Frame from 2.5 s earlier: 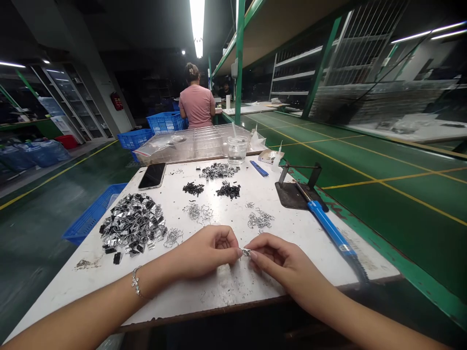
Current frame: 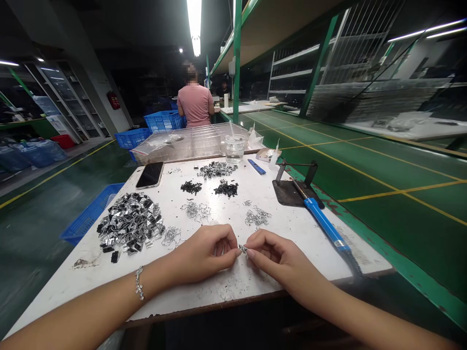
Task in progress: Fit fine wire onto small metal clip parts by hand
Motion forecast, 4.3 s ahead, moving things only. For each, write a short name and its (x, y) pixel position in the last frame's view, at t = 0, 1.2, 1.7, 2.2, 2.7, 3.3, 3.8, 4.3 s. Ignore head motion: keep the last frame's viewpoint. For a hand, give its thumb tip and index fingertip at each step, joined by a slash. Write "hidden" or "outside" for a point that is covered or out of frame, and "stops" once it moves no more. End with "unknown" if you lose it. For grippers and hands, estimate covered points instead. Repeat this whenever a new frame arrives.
left hand: (238, 253)/(234, 255) (240, 248)/(236, 250) (240, 249)/(236, 250) (236, 252)/(233, 252) (235, 252)/(234, 254) (235, 254)/(234, 254) (236, 253)/(239, 246) (242, 254)/(242, 247)

